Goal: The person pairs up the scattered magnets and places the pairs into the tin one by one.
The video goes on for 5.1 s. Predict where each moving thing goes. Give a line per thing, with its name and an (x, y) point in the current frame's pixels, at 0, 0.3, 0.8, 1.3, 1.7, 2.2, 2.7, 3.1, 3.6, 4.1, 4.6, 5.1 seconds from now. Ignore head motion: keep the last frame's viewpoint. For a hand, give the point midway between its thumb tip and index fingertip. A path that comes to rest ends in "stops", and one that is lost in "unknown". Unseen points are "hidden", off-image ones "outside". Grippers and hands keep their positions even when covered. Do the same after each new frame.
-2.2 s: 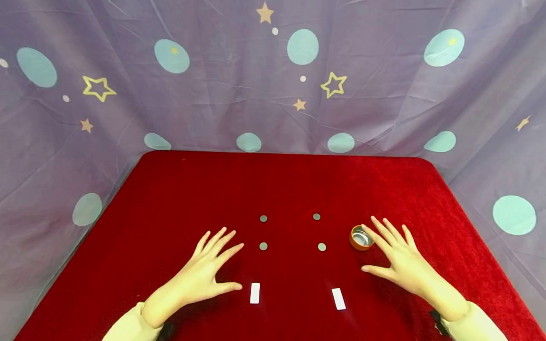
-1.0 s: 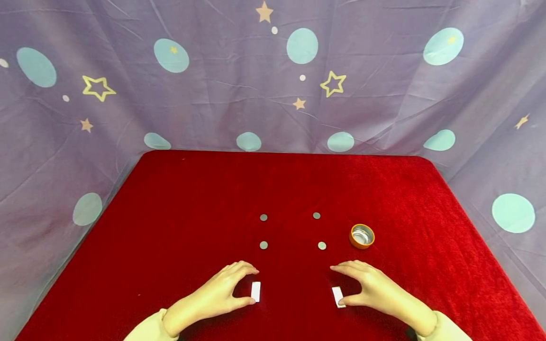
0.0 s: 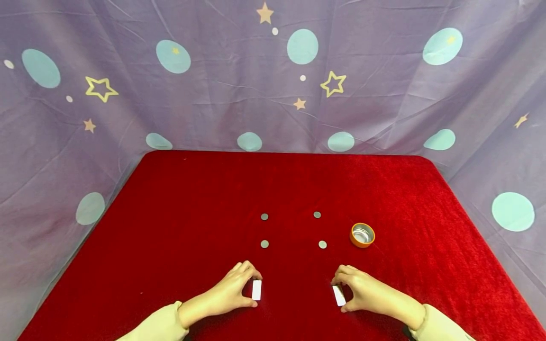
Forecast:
silver rectangular magnet: (257, 290) (257, 291) (256, 291) (262, 292) (268, 292) (273, 291) (280, 291) (283, 291) (285, 292) stops
silver rectangular magnet: (340, 296) (340, 296) (340, 297) (334, 294) (328, 291) (320, 292) (313, 290) (307, 290) (302, 291) (297, 293) stops
left hand: (253, 293) (253, 293) (253, 294) (259, 295) (264, 294) (268, 294) (275, 293) (278, 294) (281, 295) stops
right hand: (329, 299) (330, 298) (332, 298) (328, 295) (322, 294) (314, 294) (305, 293) (301, 293) (295, 294) stops

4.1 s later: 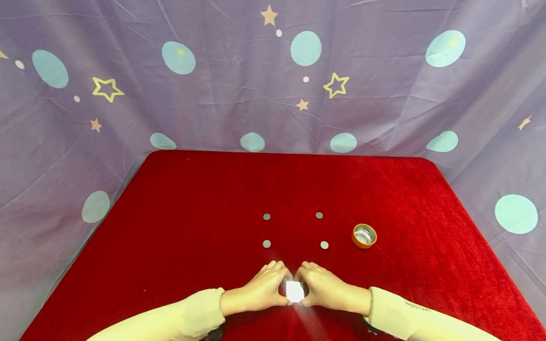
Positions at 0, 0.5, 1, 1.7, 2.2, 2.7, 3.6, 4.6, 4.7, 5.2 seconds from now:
silver rectangular magnet: (290, 291) (291, 291) (292, 292) (290, 290) (284, 286) (284, 273) (305, 253) (327, 239) (329, 238) (341, 234)
silver rectangular magnet: (299, 292) (299, 291) (300, 293) (298, 290) (294, 285) (293, 273) (312, 253) (335, 239) (336, 237) (349, 234)
left hand: (284, 294) (286, 293) (287, 293) (286, 285) (281, 280) (280, 266) (300, 247) (321, 234) (323, 234) (335, 230)
right hand: (292, 292) (293, 293) (293, 294) (295, 296) (297, 295) (308, 278) (351, 240) (361, 234) stops

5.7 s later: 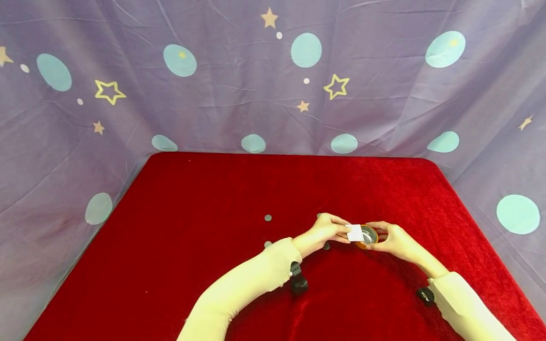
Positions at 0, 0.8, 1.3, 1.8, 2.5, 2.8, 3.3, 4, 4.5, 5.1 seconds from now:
silver rectangular magnet: (351, 233) (361, 235) (361, 236) (362, 237) (363, 237) (362, 238) hidden hidden hidden hidden
silver rectangular magnet: (358, 233) (369, 235) (368, 236) (368, 237) (368, 237) (368, 238) hidden hidden hidden hidden
left hand: (345, 229) (355, 231) (356, 231) (357, 228) (353, 234) (354, 234) (353, 234) (330, 233) (305, 236) (280, 240)
right hand: (359, 237) (359, 237) (359, 237) (359, 238) (358, 238) (358, 238) (358, 238) (360, 232) (346, 232) (330, 236)

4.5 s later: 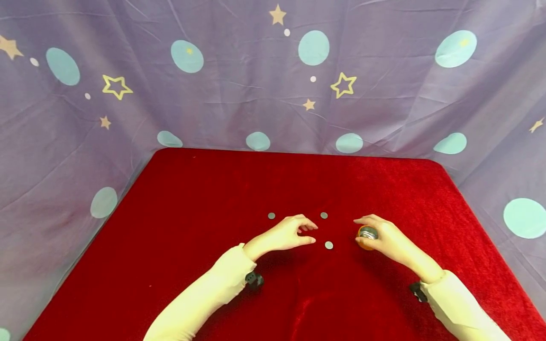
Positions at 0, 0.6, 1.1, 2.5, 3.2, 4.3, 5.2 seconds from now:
round silver magnet: (271, 243) (271, 243) (271, 243) (271, 243) (274, 244) (286, 244) (295, 247)
round silver magnet: (328, 245) (328, 245) (328, 245) (329, 245) (327, 246) (313, 247) (306, 248)
left hand: (309, 235) (283, 238) (269, 240) (265, 244) (269, 244) (280, 245) (287, 248)
right hand: (350, 231) (334, 236) (327, 240) (322, 247) (322, 248) (308, 250) (300, 250)

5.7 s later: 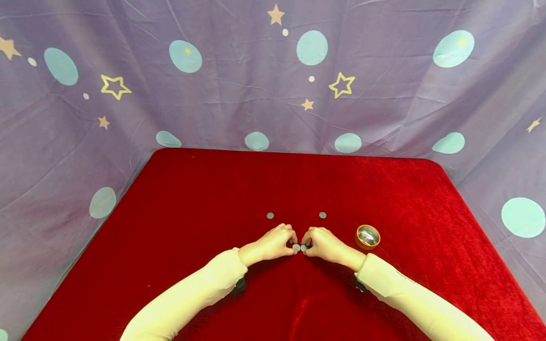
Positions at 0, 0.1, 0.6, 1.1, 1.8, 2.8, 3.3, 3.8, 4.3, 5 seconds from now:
round silver magnet: (304, 248) (304, 247) (305, 248) (305, 248) (305, 248) (305, 249) (305, 250) (306, 250) (314, 246) (340, 238)
left hand: (289, 249) (289, 249) (290, 248) (295, 248) (300, 250) (298, 250) (298, 250) (299, 250) (307, 247) (332, 239)
right hand: (298, 250) (299, 250) (298, 249) (312, 244) (345, 239) (366, 233) (366, 235) (364, 238) stops

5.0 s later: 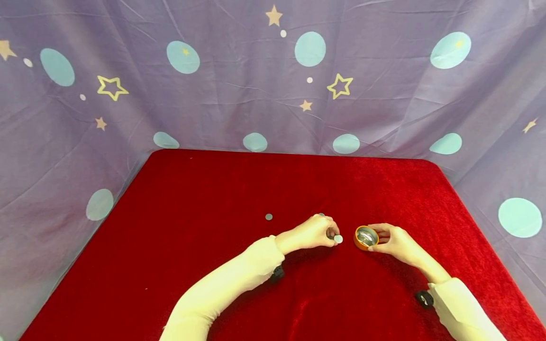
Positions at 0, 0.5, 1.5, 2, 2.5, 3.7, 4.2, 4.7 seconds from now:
round silver magnet: (339, 239) (351, 235) (366, 234) (367, 235) (368, 238) hidden hidden hidden
left hand: (330, 240) (344, 237) (360, 236) (361, 235) (363, 236) (327, 230) (303, 226) (284, 222)
right hand: (361, 239) (361, 239) (361, 239) (362, 238) (362, 237) (360, 235) (347, 226) (330, 220)

